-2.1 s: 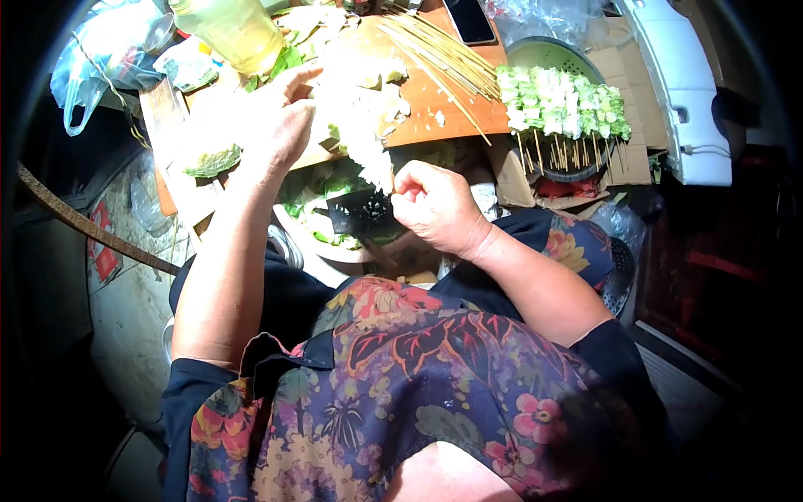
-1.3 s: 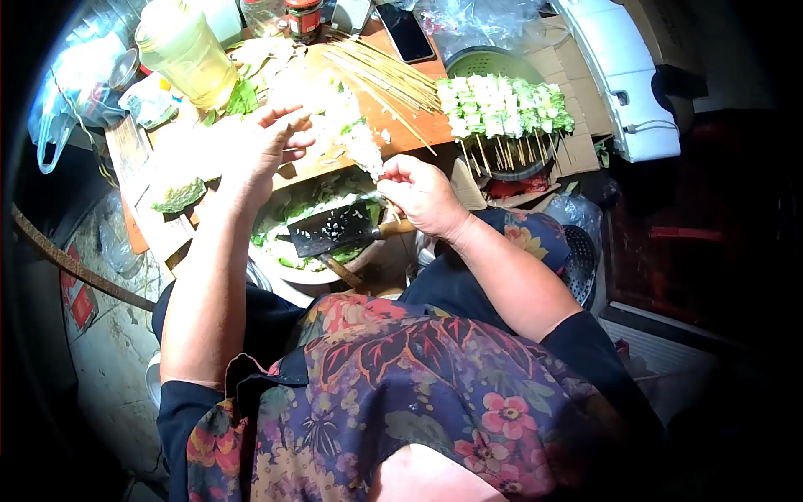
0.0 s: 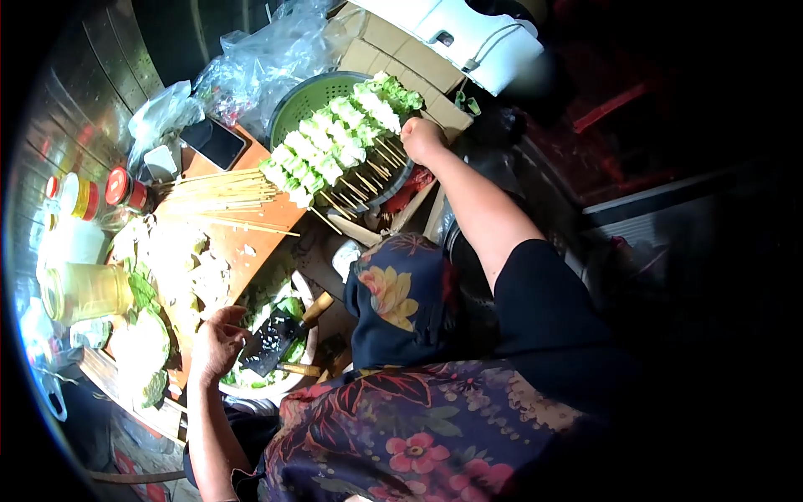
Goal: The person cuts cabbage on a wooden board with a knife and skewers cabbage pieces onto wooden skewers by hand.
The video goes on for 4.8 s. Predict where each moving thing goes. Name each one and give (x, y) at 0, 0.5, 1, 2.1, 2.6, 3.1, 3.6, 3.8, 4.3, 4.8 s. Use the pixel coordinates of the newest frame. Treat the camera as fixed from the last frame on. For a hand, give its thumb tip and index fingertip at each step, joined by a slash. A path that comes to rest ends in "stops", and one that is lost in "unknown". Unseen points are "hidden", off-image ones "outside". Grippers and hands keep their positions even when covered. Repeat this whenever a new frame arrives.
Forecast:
wooden skewer with cabbage: (378, 108) (366, 115) (353, 124) stops
wooden skewer: hidden hidden hidden (222, 223) (223, 222) (191, 275) (185, 326) (183, 326) (173, 329) (178, 316)
small cabbage piece: hidden hidden hidden hidden hidden (146, 320) (137, 317) (134, 317) (133, 313) (183, 306)
left hand: (242, 337)/(242, 313) (245, 333)/(243, 312) (185, 315)/(187, 307) (187, 325)/(183, 330) (165, 326)/(163, 319) (150, 323)/(144, 316) (137, 320)/(141, 318) (136, 320)/(133, 311) (139, 319)/(124, 308) (189, 325)/(172, 300)
right hand: (408, 139)/(403, 137) (393, 142)/(392, 141) (373, 146)/(375, 140) (250, 228)/(251, 225) (257, 223)/(260, 218) (221, 284)/(226, 280) (219, 322)/(224, 317) (216, 323)/(220, 319) (200, 338)/(204, 338) (187, 320)/(191, 319)

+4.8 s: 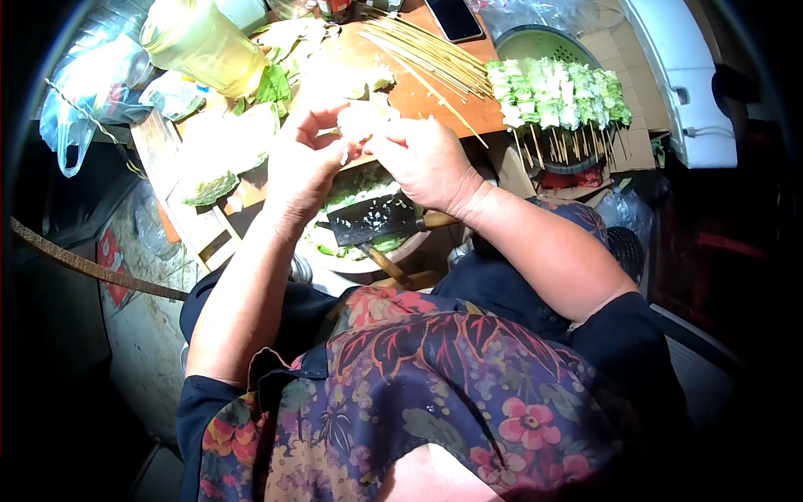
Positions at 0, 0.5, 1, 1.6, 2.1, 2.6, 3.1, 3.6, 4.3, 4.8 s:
wooden skewer: (351, 127) (359, 98) (365, 93) (350, 123) (343, 126) (359, 112) (367, 88) (393, 69) (365, 100) (346, 106)
small cabbage piece: hidden hidden (325, 126) (293, 86) (285, 78) (343, 97) hidden hidden hidden hidden
small cabbage piece: hidden hidden hidden hidden hidden hidden hidden (348, 88) (308, 59) (288, 60)
left hand: (353, 145)/(345, 108) (312, 117)/(305, 111) (331, 129)/(323, 128) (279, 85)/(286, 86) (284, 83)/(271, 73) (323, 101)/(326, 84) (312, 66)/(317, 59) (361, 82)/(360, 90) (300, 64)/(300, 64) (289, 64)/(275, 55)
right hand: (370, 138)/(367, 141) (395, 112)/(395, 122) (398, 115)/(401, 127) (380, 147)/(387, 157) (370, 153)/(374, 157) (386, 138)/(390, 148) (403, 118)/(395, 128) (426, 96)/(416, 112) (393, 125)/(389, 137) (376, 137)/(375, 150)

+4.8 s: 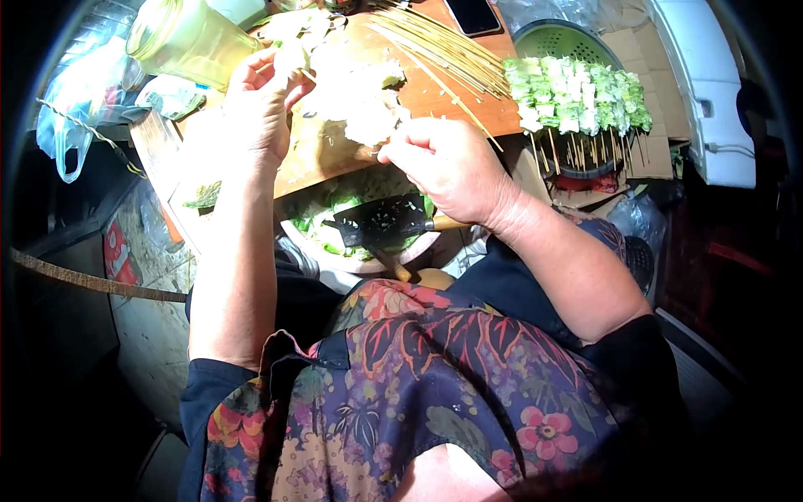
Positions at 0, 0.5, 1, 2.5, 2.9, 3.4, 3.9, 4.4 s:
wooden skewer: (356, 113) (375, 109) (339, 118) (474, 39) (421, 82) (359, 136) (342, 125) (336, 117)
small cabbage piece: (291, 59) (337, 72) (327, 103) hidden hidden hidden hidden hidden
small cabbage piece: hidden hidden hidden (380, 87) (321, 39) (262, 63) (271, 61) (296, 70)
left hand: (292, 64)/(277, 53) (320, 72)/(323, 56) (276, 62)/(319, 57) (387, 90)/(379, 85) (311, 44)/(311, 44) (263, 69)/(258, 60) (253, 69)/(250, 59) (284, 71)/(272, 56)
right hand: (391, 149)/(389, 161) (406, 140)/(399, 157) (373, 153)/(370, 171) (474, 92)/(456, 111) (443, 132)/(435, 150) (399, 168)/(397, 184) (389, 164)/(387, 184) (387, 156)/(385, 177)

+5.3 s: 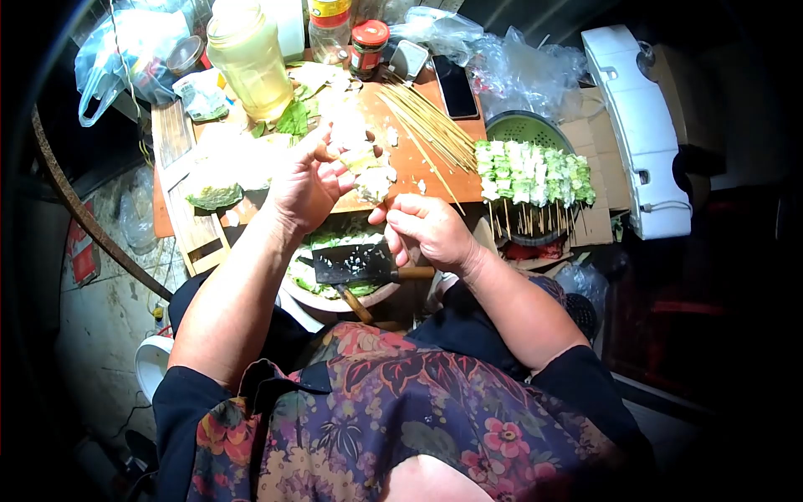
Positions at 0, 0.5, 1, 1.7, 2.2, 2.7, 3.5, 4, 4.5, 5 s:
wooden skewer: (360, 161) (393, 154) (580, 169) (572, 182) (568, 179) stops
cleaver with wooden handle: (359, 264) (359, 264) (359, 264) (359, 264) (359, 264) (359, 264) (362, 238) (386, 184) (365, 184) (357, 182)
large cabbage wedge: (246, 159) (246, 159) (246, 159) (246, 159) (246, 159) (246, 159) (264, 162) (271, 157) (299, 163) (334, 181)
left hand: (335, 152)/(354, 122) (341, 137)/(350, 134) (366, 150)/(371, 146) (373, 165)/(380, 159) (366, 156)/(371, 157) (258, 135)/(255, 115) (254, 162)/(234, 143) (266, 165)/(251, 169) (290, 159)/(271, 160) (340, 170)/(310, 162)
right hand: (391, 215)/(374, 222) (422, 202)/(405, 211) (582, 198)/(574, 198) (576, 207)/(570, 209) (573, 205)/(574, 214) (436, 266)/(431, 253) (419, 267)/(417, 256) (421, 227)/(423, 221) (401, 240)/(403, 238) (386, 233)/(395, 236)

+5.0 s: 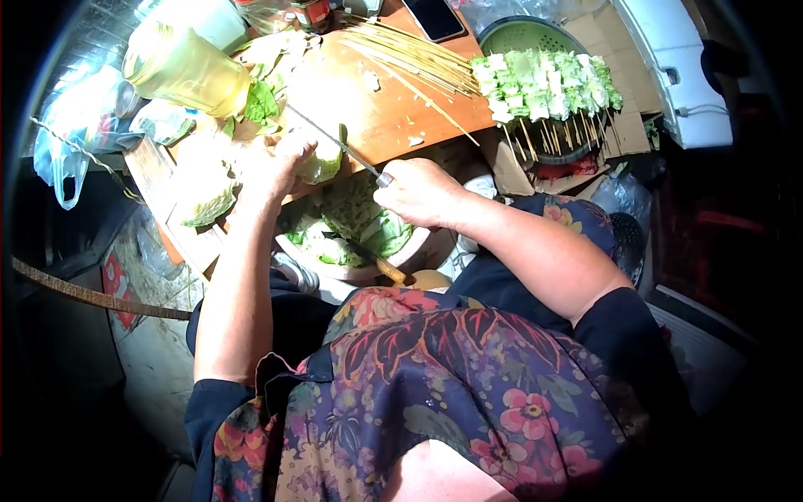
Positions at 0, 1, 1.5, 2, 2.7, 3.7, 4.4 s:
cleaver with wooden handle: (339, 144) (337, 145) (362, 110) (333, 141) (327, 136) (339, 98) (341, 122)
large cabbage wedge: (311, 153) (317, 154) (314, 141) (312, 144) (309, 142) (246, 162) (246, 162)
thick cabbage strip: hidden hidden hidden hidden hidden (333, 110) (318, 103)
left hand: (313, 140)/(284, 141) (315, 146)/(283, 146) (302, 144)/(276, 134) (303, 143)/(275, 137) (298, 142)/(278, 138) (316, 135)/(325, 122) (321, 125)/(308, 110)
right hand: (381, 195)/(395, 192) (377, 188)/(391, 183) (394, 162)/(403, 166) (382, 193)/(398, 194) (372, 188)/(397, 195) (378, 153)/(378, 144) (383, 166)/(402, 168)

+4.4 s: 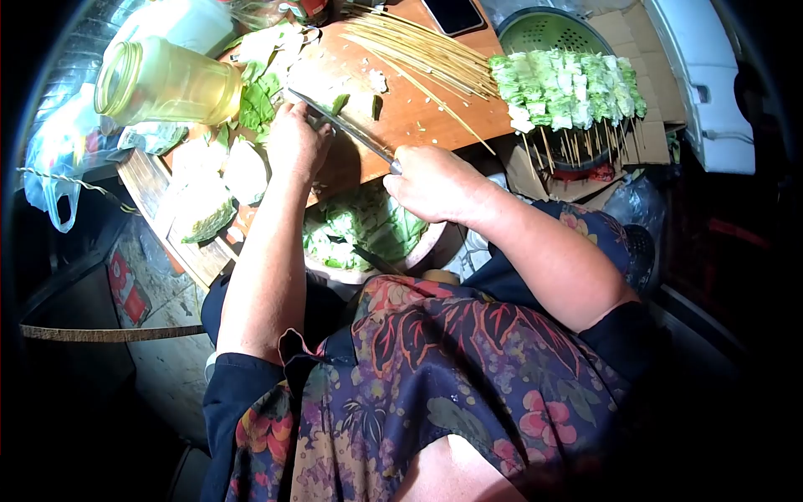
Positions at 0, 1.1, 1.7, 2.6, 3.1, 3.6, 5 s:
cleaver with wooden handle: (345, 128) (337, 137) (342, 107) (308, 148) (298, 173) (306, 180) (292, 159)
large cabbage wedge: (246, 171) (246, 171) (246, 171) (244, 167) (279, 160) (300, 160) (282, 169)
thick cabbage strip: (320, 102) (308, 113) (308, 105) hidden hidden hidden hidden
left hand: (324, 126)/(310, 110) (315, 138)/(306, 128) (315, 117)/(303, 101) (236, 170)/(212, 151) (266, 161)/(251, 160) (284, 148)/(269, 150) (265, 166)/(248, 152)
right hand: (391, 182)/(412, 182) (386, 189)/(405, 190) (379, 160)/(396, 161) (365, 208)/(380, 199) (359, 230)/(376, 216) (369, 233)/(382, 224) (345, 206)/(356, 201)

